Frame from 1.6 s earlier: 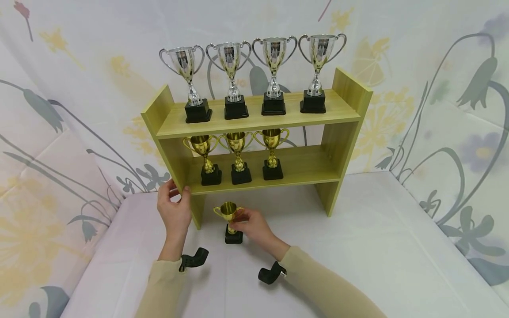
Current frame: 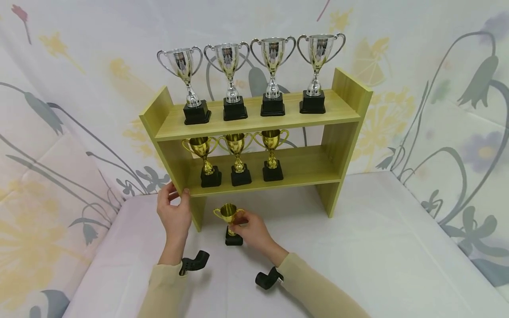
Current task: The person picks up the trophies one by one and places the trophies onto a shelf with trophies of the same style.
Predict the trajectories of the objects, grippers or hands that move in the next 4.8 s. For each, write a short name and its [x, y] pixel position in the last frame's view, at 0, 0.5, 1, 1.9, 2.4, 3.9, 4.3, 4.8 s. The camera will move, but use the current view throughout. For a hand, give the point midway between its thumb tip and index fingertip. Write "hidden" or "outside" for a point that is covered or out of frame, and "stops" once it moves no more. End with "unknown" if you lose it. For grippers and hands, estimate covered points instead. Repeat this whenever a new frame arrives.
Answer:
small gold trophy with black base: [231, 224] [231, 224] [232, 224] [235, 223] [237, 220] [250, 215] [255, 214] [261, 212]
right hand: [233, 225] [233, 225] [233, 226] [237, 223] [238, 221] [251, 216] [255, 214] [262, 213]

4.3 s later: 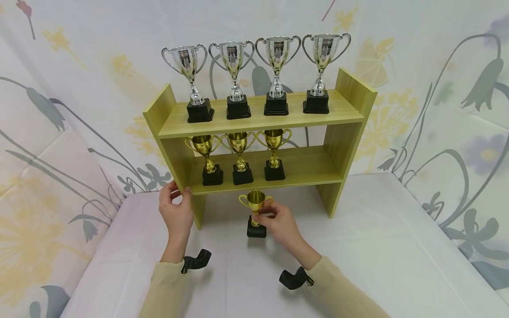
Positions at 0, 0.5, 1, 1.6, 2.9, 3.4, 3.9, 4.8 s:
small gold trophy with black base: [256, 214] [263, 211] [274, 209] [288, 204] [306, 200] [311, 195] [315, 189] [323, 176]
right hand: [257, 214] [264, 212] [275, 210] [287, 205] [306, 200] [310, 194] [313, 188] [322, 178]

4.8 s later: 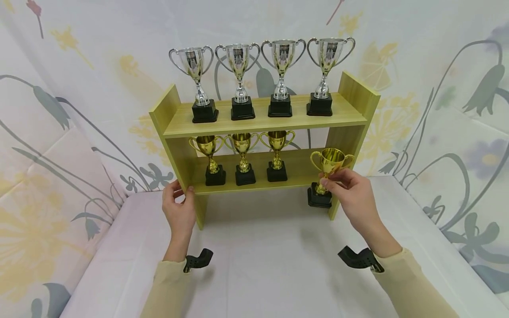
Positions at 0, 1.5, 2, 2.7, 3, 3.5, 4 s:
small gold trophy with black base: [325, 178] [326, 161] [323, 156] [315, 156] stops
right hand: [324, 179] [325, 161] [321, 158] [314, 156] stops

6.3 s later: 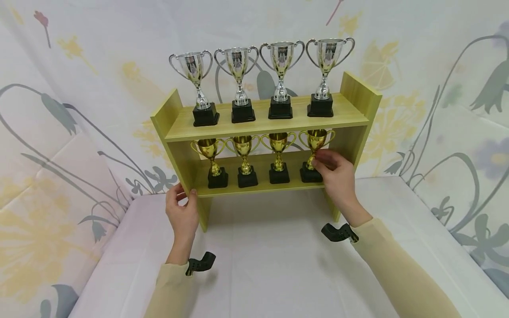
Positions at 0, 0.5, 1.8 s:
right hand: [315, 157] [315, 157] [331, 185]

